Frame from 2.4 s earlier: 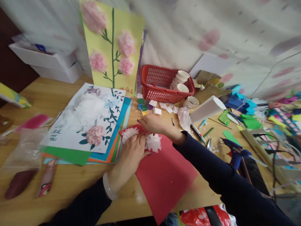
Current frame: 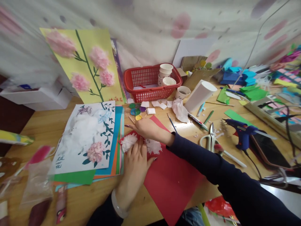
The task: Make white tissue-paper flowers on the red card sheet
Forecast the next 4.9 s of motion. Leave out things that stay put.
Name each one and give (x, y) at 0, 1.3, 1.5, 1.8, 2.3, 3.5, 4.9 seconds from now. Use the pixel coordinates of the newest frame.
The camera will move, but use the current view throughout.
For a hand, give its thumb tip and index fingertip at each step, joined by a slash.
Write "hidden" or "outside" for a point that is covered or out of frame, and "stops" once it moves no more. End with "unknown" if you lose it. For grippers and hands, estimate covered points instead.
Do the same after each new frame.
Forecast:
wooden craft stick: (132, 121) (132, 120) (133, 117) (134, 113) (151, 115) (145, 117) (150, 123)

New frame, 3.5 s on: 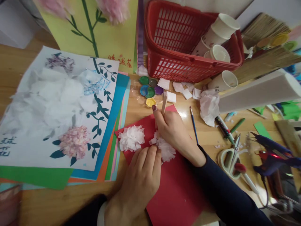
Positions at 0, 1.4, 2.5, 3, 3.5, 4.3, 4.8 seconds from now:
wooden craft stick: (164, 107) (172, 120) (195, 102) (221, 143) (217, 152) (204, 141) (201, 146)
left hand: (153, 159)/(159, 151) (162, 161)/(157, 152) (161, 161)/(160, 153) (154, 153)/(149, 136) (154, 150)/(156, 150) (158, 172)/(165, 168) (158, 173)/(165, 171)
right hand: (153, 108)/(158, 125) (160, 120)/(162, 136) (187, 89)/(179, 120) (216, 132)/(192, 139) (206, 145)/(188, 144) (183, 132)/(177, 147) (176, 137)/(175, 149)

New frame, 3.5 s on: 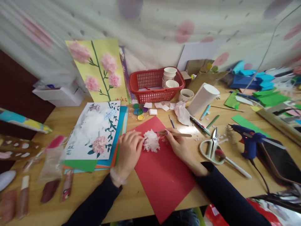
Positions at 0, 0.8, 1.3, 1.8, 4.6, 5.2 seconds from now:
wooden craft stick: (176, 134) (165, 129) (165, 132) (167, 127) (279, 137) hidden
blue hot glue gun: (249, 139) (249, 139) (249, 139) (249, 139) (240, 119) (159, 132)
red card sheet: (158, 166) (158, 166) (158, 166) (158, 166) (166, 165) (167, 169)
left hand: (141, 141)/(144, 143) (145, 155)/(152, 156) (146, 157)/(153, 158) (147, 155)/(152, 156) (156, 163)/(159, 148) (156, 163)/(159, 149)
right hand: (166, 130)/(161, 134) (156, 128)/(156, 138) (154, 132)/(155, 140) (165, 121)/(160, 134) (238, 130)/(235, 125) (155, 137)/(164, 138)

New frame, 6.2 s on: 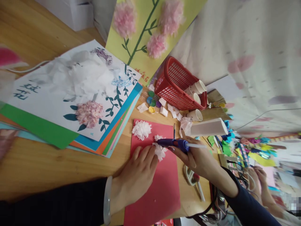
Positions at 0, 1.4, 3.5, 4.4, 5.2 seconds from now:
wooden craft stick: hidden hidden (257, 195) (212, 165) (181, 133)
blue hot glue gun: (176, 144) (203, 143) hidden (215, 178) (215, 178)
small white tissue square: (142, 107) (142, 107) (146, 115) (162, 141) (162, 142)
left hand: (154, 169)/(159, 153) (150, 169)/(157, 157) (142, 110)/(142, 112) (156, 141)/(156, 142) (151, 151)/(156, 135)
right hand: (171, 146)/(177, 151) (201, 141)/(191, 146) (273, 179)/(228, 172) (215, 150)/(194, 161) (170, 132)/(165, 143)

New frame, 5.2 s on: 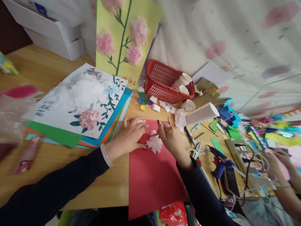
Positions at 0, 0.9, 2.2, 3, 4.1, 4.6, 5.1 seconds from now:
wooden craft stick: (168, 122) (163, 118) (191, 139) (179, 142) hidden (170, 171) (185, 166)
left hand: (147, 143)/(149, 129) (145, 143)/(148, 129) (150, 139)/(154, 138) (143, 150)/(148, 136) (159, 147)/(161, 131) (157, 138)/(158, 138) unknown
right hand: (158, 122)/(157, 133) (156, 110)/(158, 124) (195, 128)/(181, 138) (182, 136)/(172, 144) (182, 156)/(174, 150) (169, 173)/(164, 164) (184, 165)/(176, 158)

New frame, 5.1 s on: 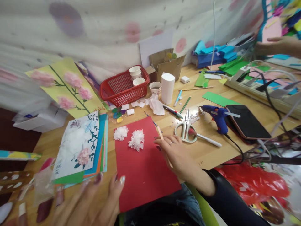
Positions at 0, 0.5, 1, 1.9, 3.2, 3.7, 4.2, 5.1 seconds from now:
wooden craft stick: (164, 146) (157, 148) (157, 153) (146, 132) (263, 136) hidden hidden hidden
blue hot glue gun: (217, 116) (217, 116) (217, 116) (217, 116) (217, 116) (202, 124) (183, 135) (151, 138)
right hand: (162, 146)/(153, 145) (148, 148)/(143, 147) (141, 153)/(156, 156) (145, 139)/(145, 139) (257, 137)/(254, 141) unknown

